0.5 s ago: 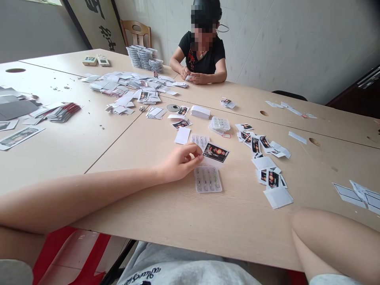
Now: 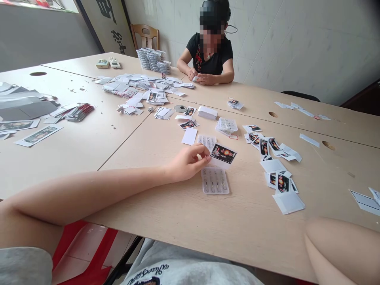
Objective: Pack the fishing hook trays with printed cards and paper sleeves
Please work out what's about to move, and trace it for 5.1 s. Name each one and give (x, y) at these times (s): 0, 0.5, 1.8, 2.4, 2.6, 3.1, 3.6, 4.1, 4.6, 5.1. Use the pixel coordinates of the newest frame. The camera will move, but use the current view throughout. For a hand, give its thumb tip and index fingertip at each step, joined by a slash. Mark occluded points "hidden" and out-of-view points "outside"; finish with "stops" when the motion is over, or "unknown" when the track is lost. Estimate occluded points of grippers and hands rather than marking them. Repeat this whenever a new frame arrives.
black printed sticker card: (223, 154) (222, 151) (219, 159) (229, 149) (230, 148) (230, 147) (231, 144) (230, 146) (229, 143) (218, 153)
white backing paper with black outline: hidden hidden (217, 162) (215, 153) (215, 152) (210, 147) (188, 122) stops
left hand: (212, 159)/(208, 163) (209, 157)/(205, 162) (212, 171)/(210, 173) (210, 155)/(204, 160) (208, 152)/(204, 156) (204, 145)/(202, 148) (181, 126)/(178, 126) (189, 83)/(185, 85) (209, 142)/(212, 143) (203, 162)/(211, 164)

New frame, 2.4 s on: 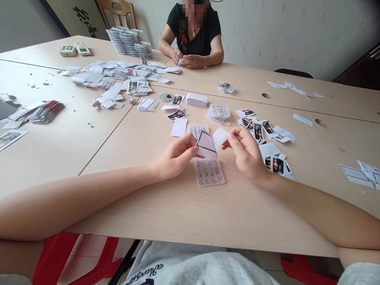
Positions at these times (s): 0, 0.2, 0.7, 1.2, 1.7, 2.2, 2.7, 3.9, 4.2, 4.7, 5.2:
clear plastic fishing hook tray: (209, 172) (209, 172) (209, 172) (209, 172) (209, 172) (209, 172) (209, 172) (211, 175) (210, 172) (211, 165) (218, 164)
black printed sticker card: (220, 139) (222, 137) (222, 136) (223, 132) (222, 134) (221, 132) (210, 143) (218, 155) (233, 141) (222, 158) (225, 156)
white backing paper with black outline: (206, 145) (205, 143) (200, 138) (175, 113) (174, 117) stops
left hand: (200, 147)/(194, 153) (198, 144)/(195, 149) (193, 137)/(191, 140) (168, 118)/(164, 118) (170, 66)/(166, 69) (199, 133)/(202, 134) (195, 155)/(203, 156) (207, 173)/(208, 162) (212, 176)/(203, 156) (206, 178)/(211, 150) (226, 152)/(204, 160)
right hand: (230, 136)/(228, 140) (232, 133)/(230, 138) (231, 131)/(231, 135) (232, 128)/(230, 133) (233, 129)/(228, 134) (232, 129)/(230, 134) (215, 152)/(210, 145) (226, 151)/(225, 157) (238, 141)/(238, 150) (227, 157)/(221, 163) (226, 159)/(226, 167)

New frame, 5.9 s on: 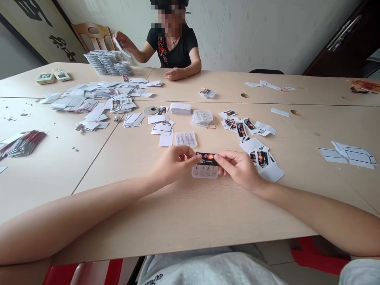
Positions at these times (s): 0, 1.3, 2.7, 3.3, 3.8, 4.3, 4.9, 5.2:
right hand: (216, 158)/(214, 167) (218, 156)/(219, 167) (218, 157)/(229, 168) (218, 157)/(230, 168) (219, 158)/(231, 168) stops

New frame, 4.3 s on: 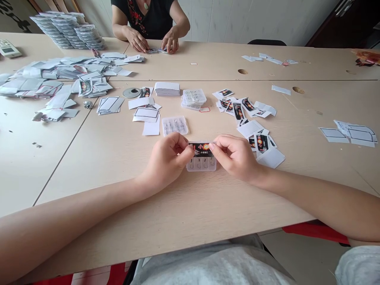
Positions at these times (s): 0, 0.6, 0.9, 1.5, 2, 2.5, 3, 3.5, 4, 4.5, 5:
clear plastic fishing hook tray: (201, 160) (201, 160) (200, 160) (206, 155) (200, 169) (202, 168) (201, 176) (197, 179) (192, 194) (195, 181) (166, 40)
black printed sticker card: (201, 150) (201, 149) (201, 149) (206, 143) (192, 163) (192, 161) (190, 171) (189, 172) (190, 183) (191, 168) (173, 42)
left hand: (191, 149)/(185, 154) (191, 149)/(184, 155) (190, 149)/(184, 155) (193, 143)/(180, 148) (205, 150)/(194, 166) (202, 167)/(197, 165) (204, 173)/(201, 168) (199, 154)/(195, 171) (202, 159)/(189, 174) (194, 144)/(194, 165) (197, 154)/(200, 162)
right hand: (211, 147)/(226, 158) (211, 147)/(226, 158) (211, 148)/(228, 159) (217, 140)/(233, 153) (205, 148)/(212, 158) (208, 148)/(193, 162) (206, 155)/(205, 172) (207, 151)/(205, 173) (199, 162)/(209, 174) (210, 153)/(213, 157) (221, 75)/(218, 76)

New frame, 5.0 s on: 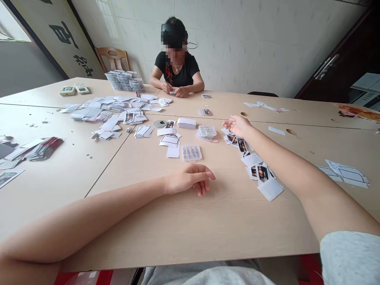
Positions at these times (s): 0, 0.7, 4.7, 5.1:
black printed sticker card: hidden hidden (229, 134) (228, 125)
right hand: (231, 116)/(229, 117) (266, 137)/(257, 136) (228, 142)/(224, 136) (225, 131)/(225, 125)

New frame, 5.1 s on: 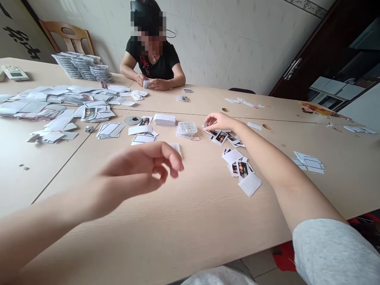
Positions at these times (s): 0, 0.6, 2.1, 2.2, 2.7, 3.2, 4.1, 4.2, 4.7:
black printed sticker card: (209, 123) (204, 125) (168, 154) (167, 150) (169, 164) (176, 174) (184, 176) (184, 178) (185, 174)
black printed sticker card: hidden (207, 124) (185, 163) (194, 157) (221, 136) stops
left hand: (164, 171)/(173, 168) (175, 166)/(175, 157) (162, 155)/(161, 156) (161, 155)/(159, 156) (165, 158)/(160, 164) (176, 167)/(168, 175) (182, 179)/(178, 183) (182, 181)/(178, 185) (182, 174)/(179, 181)
right hand: (206, 130)/(206, 124) (212, 117)/(210, 122) (200, 161)/(199, 162) (205, 158)/(202, 158) (227, 139)/(232, 139) (195, 161)/(192, 164) (188, 182)/(191, 184) (186, 182)/(191, 185) (189, 172)/(195, 181)

